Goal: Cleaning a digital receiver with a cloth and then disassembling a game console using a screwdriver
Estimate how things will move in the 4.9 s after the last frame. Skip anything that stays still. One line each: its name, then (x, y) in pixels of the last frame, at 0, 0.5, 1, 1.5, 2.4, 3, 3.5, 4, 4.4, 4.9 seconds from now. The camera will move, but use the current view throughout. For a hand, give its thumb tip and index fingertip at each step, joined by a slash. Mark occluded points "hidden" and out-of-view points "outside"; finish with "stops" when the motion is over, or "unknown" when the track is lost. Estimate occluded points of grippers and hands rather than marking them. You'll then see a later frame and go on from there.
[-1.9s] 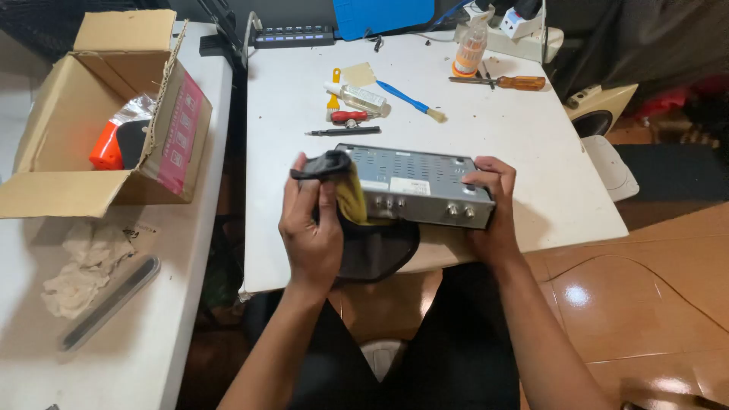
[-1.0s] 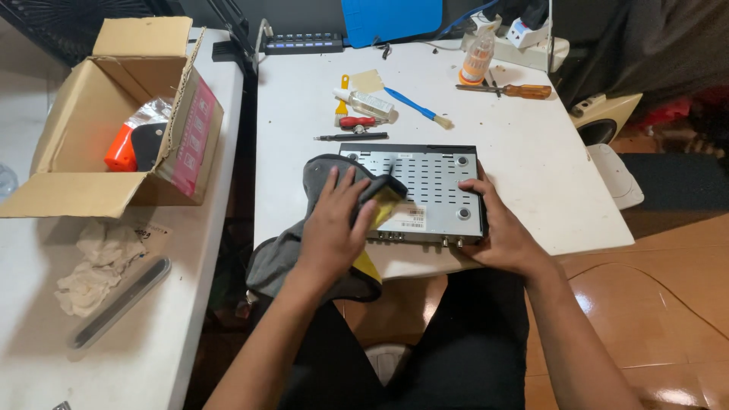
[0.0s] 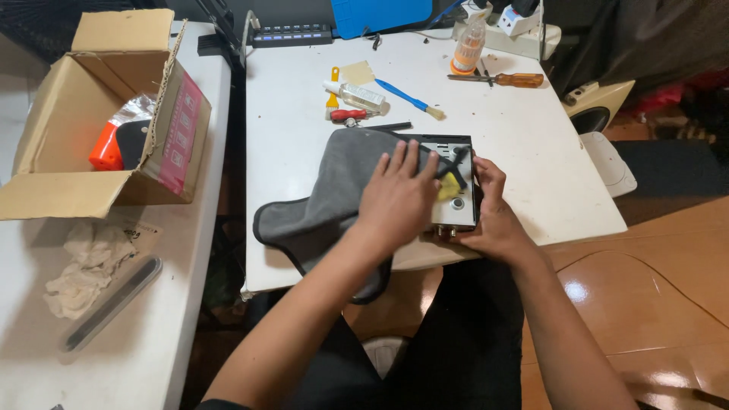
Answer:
black digital receiver: (449, 188) (386, 155) (374, 164) (346, 177) (392, 186) (387, 181) (386, 184) (390, 187) stops
yellow and grey cloth: (347, 205) (373, 222) (374, 226) (413, 214) (522, 182) (478, 181) (475, 184) (475, 178) (474, 197) (481, 179)
left hand: (437, 184)/(436, 155) (478, 208)/(479, 188) (442, 172)/(450, 168) (458, 156)/(455, 144) (526, 163)/(517, 153) (334, 187)/(320, 169) (330, 180)/(320, 167) (334, 178)/(323, 170) (333, 175)/(323, 170) (329, 177)/(326, 157)
right hand: (443, 238)/(474, 162) (454, 225)/(466, 161) (447, 231)/(475, 167) (449, 213)/(480, 160) (531, 201)/(556, 159) (438, 208)/(445, 195) (425, 229)/(456, 203) (450, 207)/(463, 194) (449, 222)/(468, 218) (482, 192)/(496, 190)

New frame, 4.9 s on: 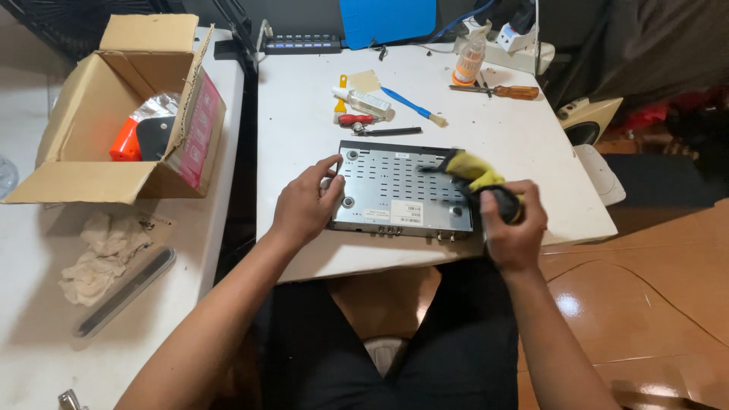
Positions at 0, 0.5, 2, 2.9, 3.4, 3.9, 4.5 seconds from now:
black digital receiver: (399, 189) (396, 190) (397, 191) (392, 180) (388, 186) (390, 193) (299, 107)
yellow and grey cloth: (481, 184) (515, 160) stops
left hand: (339, 177)/(337, 158) (338, 175)/(327, 163) (325, 204)/(332, 172) (303, 211)/(341, 159) (318, 158)/(303, 147) (352, 179)/(338, 153) (281, 115)/(269, 112)
right hand: (483, 194)/(497, 192) (455, 204)/(475, 177) (459, 220)/(465, 196) (481, 196)/(464, 169) (465, 207)/(466, 184) (473, 191)/(471, 167) (414, 190)/(415, 161)

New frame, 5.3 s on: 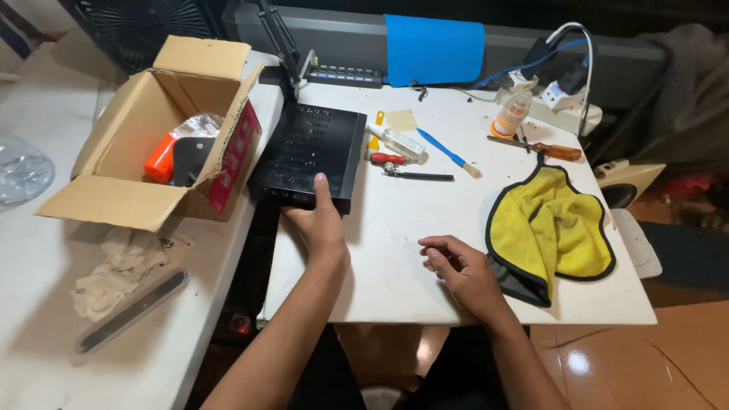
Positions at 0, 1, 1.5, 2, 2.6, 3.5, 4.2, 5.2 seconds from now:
black digital receiver: (310, 156) (323, 149) stops
white PS one game console: (638, 243) (638, 243) (638, 243) (638, 243) (615, 243) (640, 261) (552, 238) (424, 260)
left hand: (317, 176)/(291, 193) (330, 184)/(347, 207) (464, 219)/(472, 215) (677, 274)/(671, 275) (670, 251)/(679, 252) (661, 244)/(679, 250) (537, 200)/(530, 183) (448, 218)/(449, 188)
right hand: (432, 252)/(421, 245) (413, 259)/(409, 247) (517, 246)/(510, 237) (665, 280)/(654, 276) (627, 269)/(612, 281) (649, 291)/(645, 293) (608, 293)/(628, 252) (492, 223)/(479, 202)

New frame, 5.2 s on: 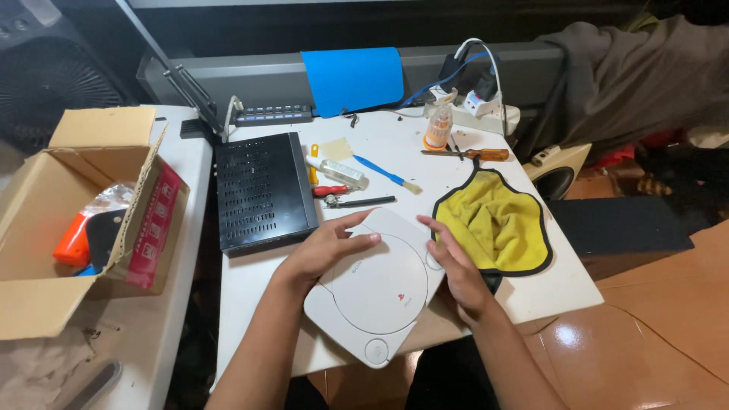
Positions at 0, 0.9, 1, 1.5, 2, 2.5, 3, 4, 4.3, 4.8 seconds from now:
white PS one game console: (376, 285) (390, 239) (390, 242) (387, 283) (388, 279) (392, 263) (398, 247) (374, 281) (374, 278) (383, 271)
left hand: (385, 241)/(386, 210) (353, 207)/(351, 189) (349, 204)/(353, 192) (343, 221)/(365, 225) (360, 221)/(364, 213) (360, 232)/(345, 206) (383, 245)/(366, 207) (343, 340)/(370, 297) (358, 347)/(353, 276) (357, 342)/(310, 244)
right hand: (431, 237)/(418, 216) (439, 258)/(447, 218) (440, 262)/(448, 221) (446, 244)/(440, 237) (453, 246)/(434, 228) (436, 258)/(450, 223) (435, 272)/(460, 220) (430, 276)/(418, 257) (430, 279)/(425, 252) (458, 280)/(469, 239)

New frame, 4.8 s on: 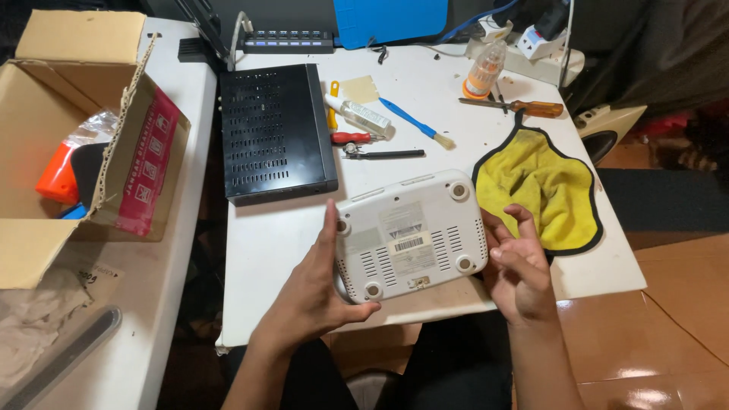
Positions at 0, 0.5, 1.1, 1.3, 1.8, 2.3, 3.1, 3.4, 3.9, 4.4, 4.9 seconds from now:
thin black screwdriver: (390, 154) (390, 154) (390, 154) (390, 154) (390, 154) (390, 154) (380, 146) (396, 139) (395, 139) (397, 134) (395, 147)
small metal magnet with screws: (351, 149) (351, 149) (351, 149) (351, 149) (351, 149) (351, 149) (362, 147) (370, 138) (370, 142) (372, 136) (401, 126)
left hand: (375, 310)/(329, 201) (375, 307)/(334, 198) (359, 287)/(335, 198) (362, 290)/(331, 196) (360, 260)/(324, 199) (348, 254)/(341, 215) (334, 194)/(336, 163) (347, 138)/(357, 108) (366, 148)/(368, 129) (365, 148)/(363, 120) (397, 166)/(387, 147)
right hand: (494, 254)/(511, 209) (490, 253)/(509, 211) (483, 251)/(506, 211) (483, 251)/(501, 216) (459, 245)/(456, 218) (448, 212)/(452, 197) (366, 152)/(361, 143) (372, 149)/(371, 132) (371, 151)/(375, 136) (373, 142)/(380, 133) (406, 123)/(405, 123)

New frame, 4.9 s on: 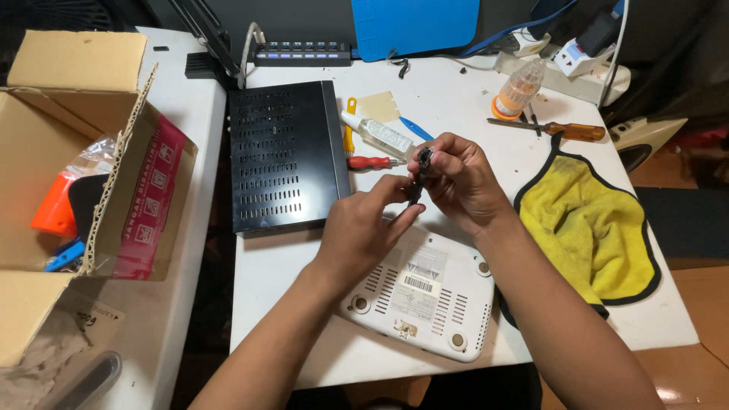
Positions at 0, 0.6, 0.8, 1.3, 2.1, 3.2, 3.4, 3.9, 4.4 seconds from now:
thin black screwdriver: (418, 182) (371, 150) (358, 164) (388, 187) (401, 199) (426, 218) (423, 213) (431, 216) (420, 217)
small metal magnet with screws: (425, 157) (404, 196) (409, 195) (409, 195) (409, 195) (409, 195) hidden hidden hidden
left hand: (420, 205)/(409, 186) (358, 169)/(350, 159) (368, 169)/(365, 151) (397, 191)/(385, 145) (402, 210)/(413, 154) (423, 230)/(437, 202) (431, 227)/(439, 191) (439, 222)/(453, 184) (433, 227)/(439, 190)
right hand: (431, 156)/(430, 155) (408, 205)/(408, 196) (402, 211)/(408, 195) (417, 213)/(408, 216) (410, 236)/(415, 233) (421, 238)/(422, 234) stops

